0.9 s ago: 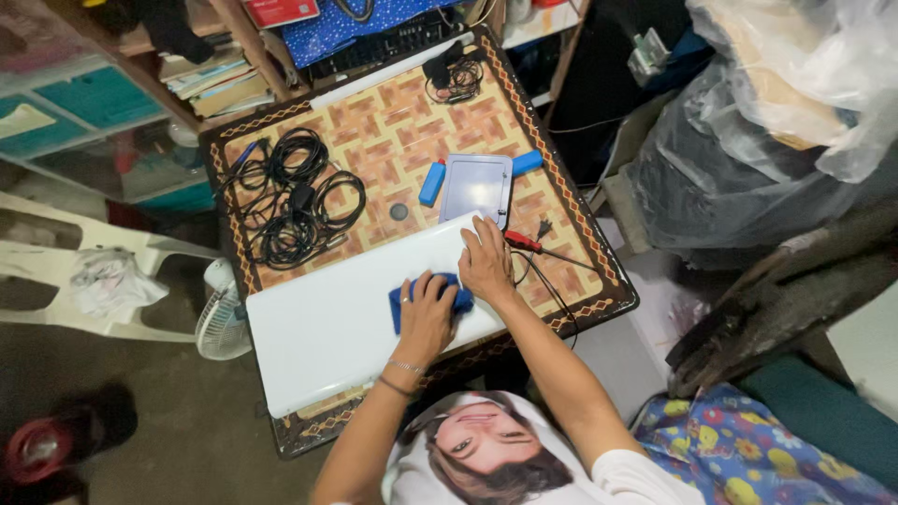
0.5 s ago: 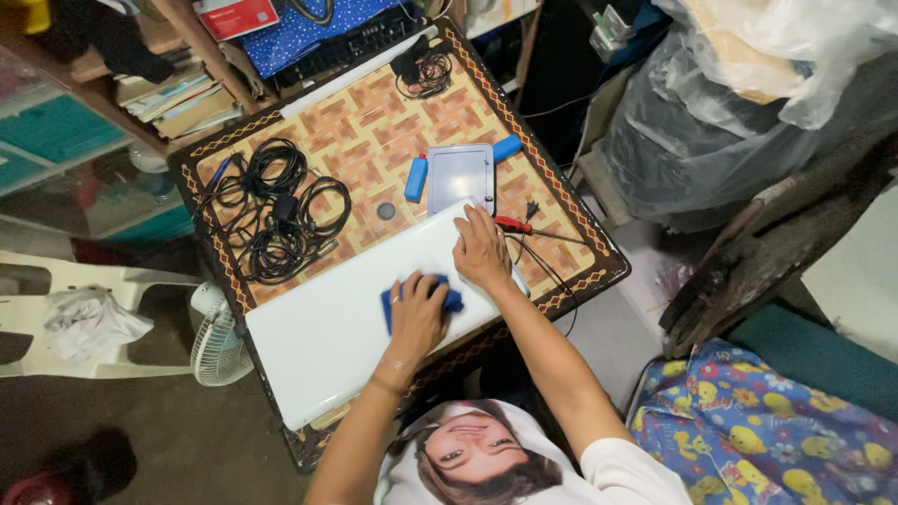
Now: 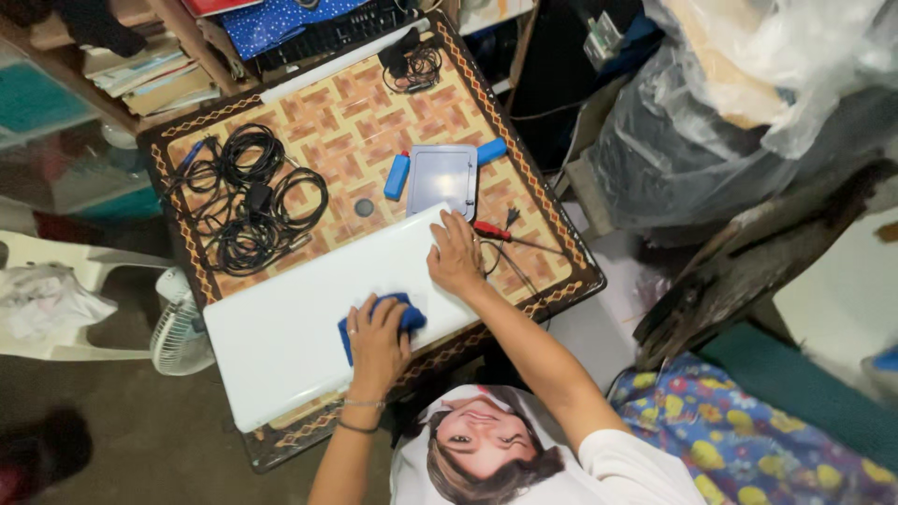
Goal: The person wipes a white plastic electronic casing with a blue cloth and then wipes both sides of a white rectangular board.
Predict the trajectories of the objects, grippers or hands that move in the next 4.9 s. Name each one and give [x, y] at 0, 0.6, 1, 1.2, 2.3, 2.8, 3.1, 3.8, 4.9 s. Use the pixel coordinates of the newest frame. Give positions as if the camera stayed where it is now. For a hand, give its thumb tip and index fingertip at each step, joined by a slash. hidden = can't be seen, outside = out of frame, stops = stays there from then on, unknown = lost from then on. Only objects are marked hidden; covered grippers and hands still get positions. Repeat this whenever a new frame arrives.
blue cloth: [379, 325] [327, 321] [382, 311] [346, 295] [367, 289] [378, 289] [387, 302] [397, 314] [390, 305]
left hand: [402, 332]/[404, 306] [350, 323]/[345, 300] [405, 320]/[409, 297] [365, 300]/[360, 270] [394, 294]/[380, 277] [400, 290]/[388, 271] [412, 305]/[399, 286] [417, 321]/[408, 299] [412, 308]/[401, 289]

